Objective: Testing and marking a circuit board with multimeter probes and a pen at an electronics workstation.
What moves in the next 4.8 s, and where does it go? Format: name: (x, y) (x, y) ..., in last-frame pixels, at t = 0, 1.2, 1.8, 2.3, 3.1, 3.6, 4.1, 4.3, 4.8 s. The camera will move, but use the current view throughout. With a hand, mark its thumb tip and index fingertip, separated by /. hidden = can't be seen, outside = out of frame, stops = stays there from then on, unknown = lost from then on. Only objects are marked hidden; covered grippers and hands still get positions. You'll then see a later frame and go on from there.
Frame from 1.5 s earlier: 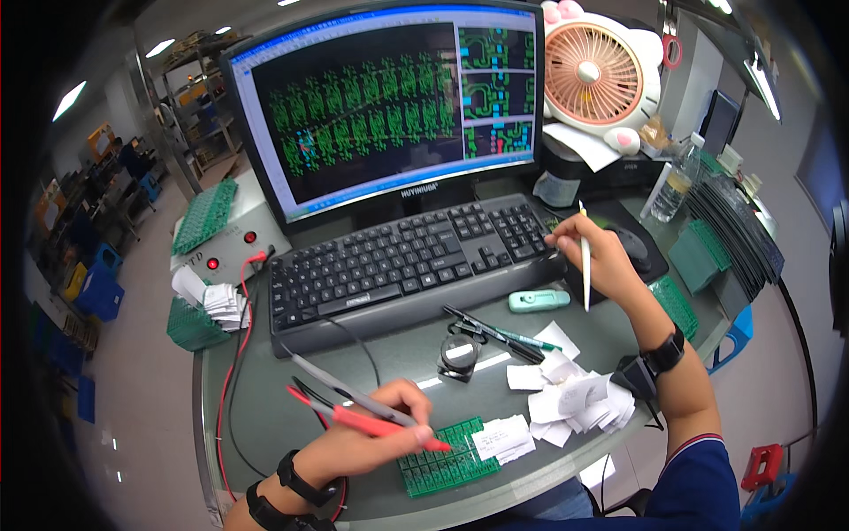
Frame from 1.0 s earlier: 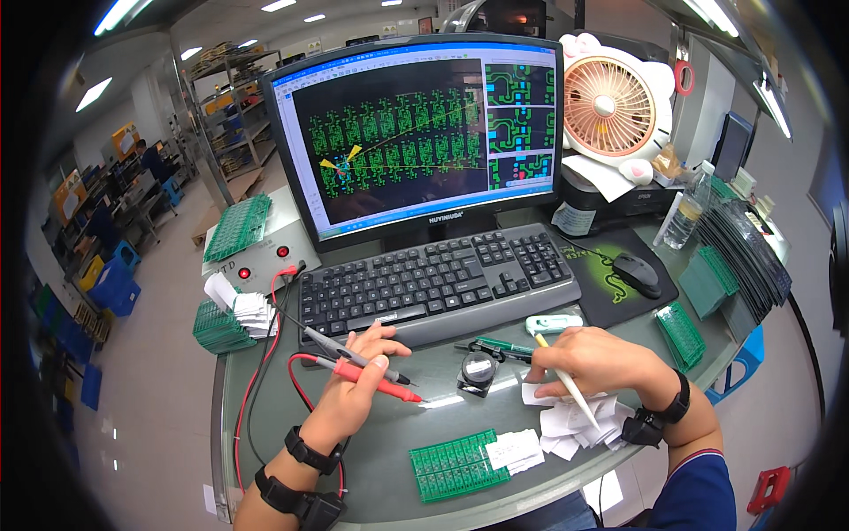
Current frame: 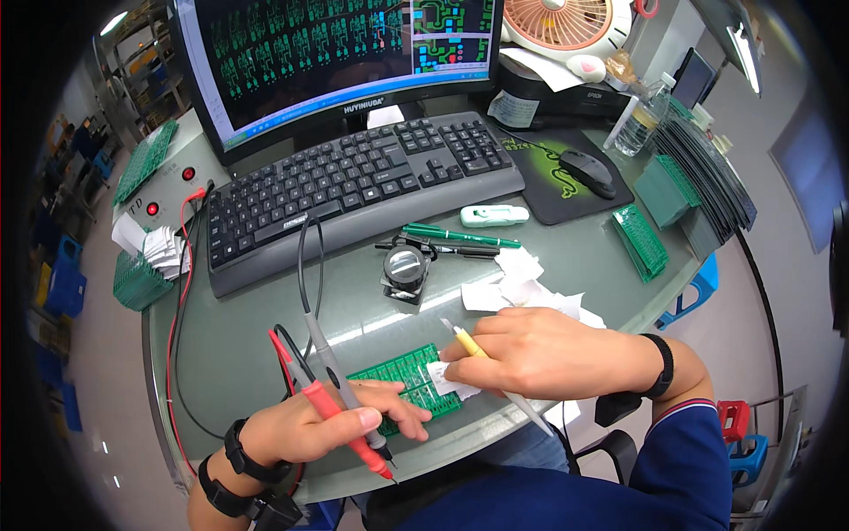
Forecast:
red multimeter probe: (341, 425) (310, 399) (320, 395) (324, 397) (325, 393) (325, 397) (328, 403) (328, 405) (290, 369)
grey multimeter probe: (337, 376) (294, 353) (301, 345) (499, 341) (500, 358) (502, 360) (501, 362) (501, 361) (246, 332)
white pen-like knife with yellow collar: (497, 377) (463, 374) (398, 372) (508, 350) (498, 357) (498, 357) (498, 358) (500, 358) (353, 345)
green circuit board panel: (403, 388) (401, 395) (385, 407) (379, 373) stops
left hand: (380, 415)/(415, 436) (331, 375)/(387, 396) (352, 383)/(371, 387) (352, 378)/(370, 397) (374, 380)/(360, 372) (374, 386)/(354, 371) (374, 387)/(358, 374) (374, 389)/(358, 374) (322, 360)/(336, 338)
right hand: (486, 392)/(477, 371) (461, 417)/(448, 369) (337, 386)/(342, 342) (451, 378)/(469, 358) (447, 390)/(464, 370) (448, 391)/(464, 370) (450, 393)/(464, 372) (448, 392)/(464, 372) (297, 351)/(303, 309)

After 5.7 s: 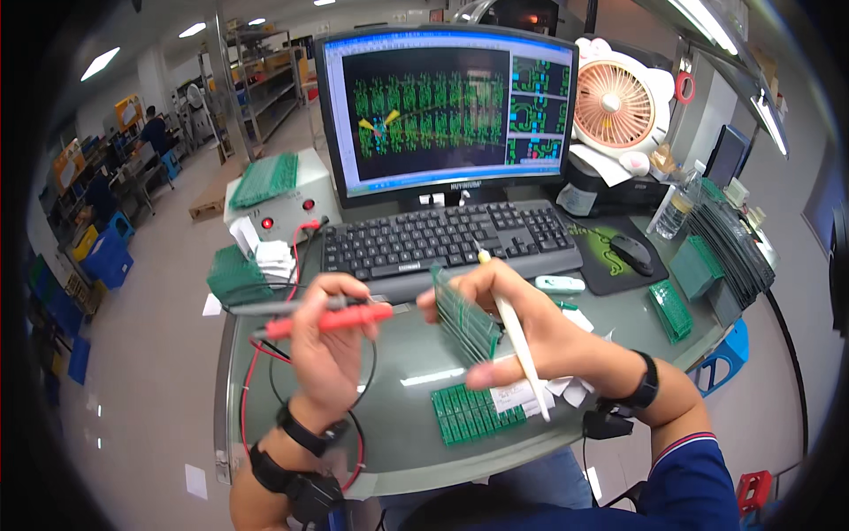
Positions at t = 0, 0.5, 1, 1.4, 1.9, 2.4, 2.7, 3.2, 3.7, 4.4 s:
red multimeter probe: (329, 320) (433, 386) (385, 384) (398, 407) (397, 405) (398, 409) stops
grey multimeter probe: (299, 307) (460, 347) (529, 372) (531, 383) (528, 382) (528, 383) (528, 384) (526, 385) stops
white pen-like knife with yellow collar: (513, 332) (531, 372) (548, 365) (537, 387) (533, 387) (533, 387) (531, 389) (530, 389) (531, 389) (526, 399)
green circuit board panel: (464, 316) (476, 416) stops
left hand: (318, 286)/(356, 290) (480, 393)/(464, 416) (431, 397)/(419, 376) (440, 423)/(431, 395) stops
right hand: (465, 393)/(454, 324) (467, 371)/(459, 352) (502, 388)/(517, 386) (495, 416)/(506, 399) (492, 413)/(503, 396) (492, 415)/(501, 398) (490, 415)/(501, 398) (489, 416)/(500, 399) (490, 416)/(501, 400) (482, 420)/(500, 400)

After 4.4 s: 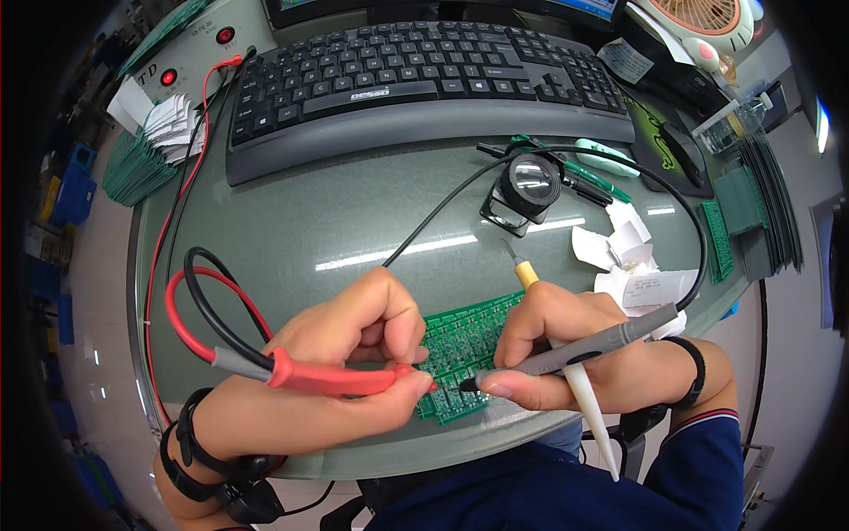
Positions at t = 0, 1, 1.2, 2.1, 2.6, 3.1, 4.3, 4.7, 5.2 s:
red multimeter probe: (341, 381) (336, 371) (338, 374) (334, 366) (335, 369) (334, 368) (333, 357) (338, 371) (336, 369)
grey multimeter probe: (577, 350) (576, 350) (578, 350) (580, 350) (584, 355) (588, 343) (573, 331) (578, 345) (575, 352)
left hand: (420, 392)/(393, 351) (413, 380)/(385, 339) (411, 383)/(387, 341) (410, 377)/(384, 334) (412, 380)/(384, 339) (411, 373)/(386, 333) (412, 366)/(375, 332) (410, 383)/(383, 343) (408, 377)/(381, 341)
right hand: (489, 396)/(523, 358) (489, 396)/(520, 361) (490, 397)/(519, 359) (493, 400)/(520, 364) (497, 399)/(523, 364) (499, 381)/(528, 350) (489, 379)/(518, 348) (496, 386)/(522, 358) (493, 399)/(517, 361)

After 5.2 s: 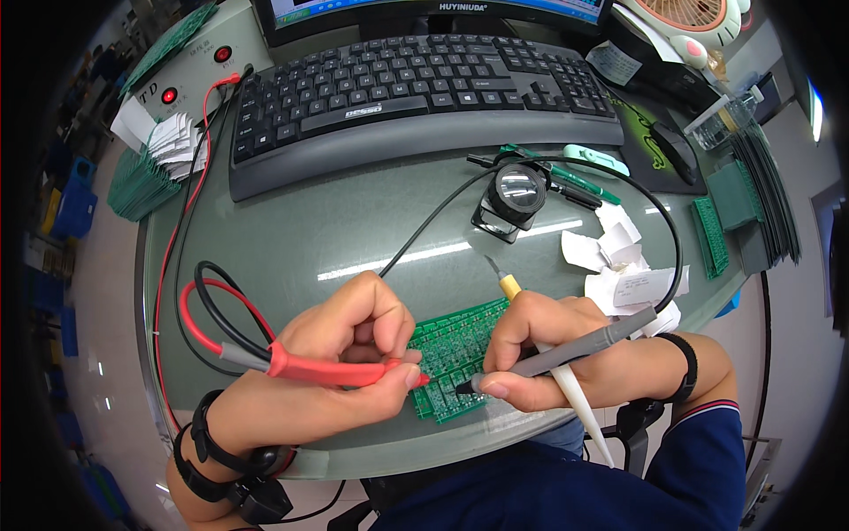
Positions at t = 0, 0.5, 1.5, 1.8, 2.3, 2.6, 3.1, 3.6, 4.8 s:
red multimeter probe: (338, 373) (337, 373) (344, 384) (342, 382) (337, 373) (338, 379) (343, 387) (252, 255) (441, 371)
grey multimeter probe: (564, 352) (566, 355) (568, 366) (568, 359) (570, 349) (567, 351) (566, 353) (186, 192) (508, 267)
white pen-like knife with yellow collar: (557, 364) (555, 366) (555, 374) (555, 370) (561, 365) (558, 365) (558, 366) (512, 354) (593, 347)
left hand: (406, 379)/(380, 346) (408, 385)/(380, 347) (414, 394)/(386, 356) (413, 393)/(386, 352) (416, 391)/(379, 341) (417, 395)/(381, 346) (420, 400)/(387, 355) (271, 203)/(311, 237) (525, 392)/(476, 421)
right hand: (486, 398)/(508, 362) (485, 399)/(509, 364) (482, 406)/(507, 367) (484, 401)/(510, 366) (490, 392)/(513, 361) (487, 395)/(512, 360) (486, 398)/(510, 363) (464, 392)/(457, 326) (494, 363)/(476, 326)

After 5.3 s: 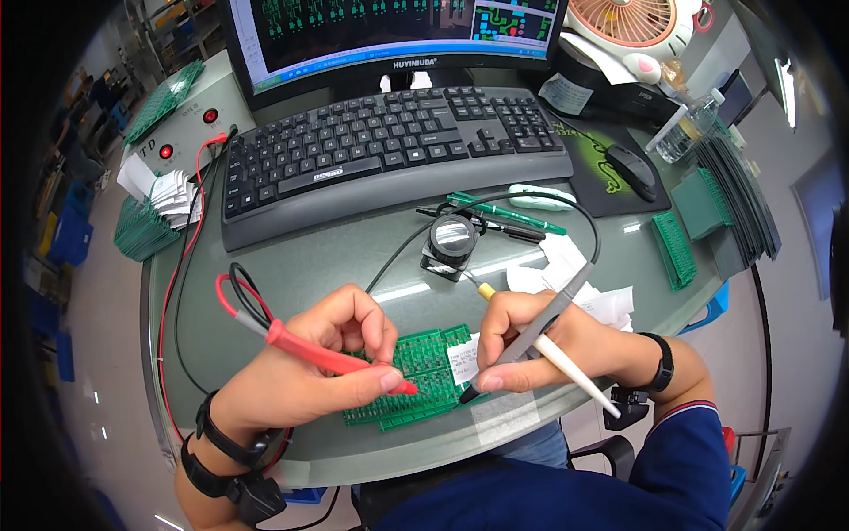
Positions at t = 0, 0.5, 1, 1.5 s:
red multimeter probe: (334, 360) (355, 382) (348, 368) (353, 369)
grey multimeter probe: (533, 332) (527, 345) (531, 353) (527, 354)
white pen-like knife with yellow collar: (548, 349) (527, 363) (525, 370) (523, 370)
left hand: (399, 378)/(375, 346) (416, 398)/(383, 361) (413, 376)/(378, 344) (410, 374)/(372, 344)
right hand: (485, 383)/(491, 364) (473, 393)/(485, 371) stops

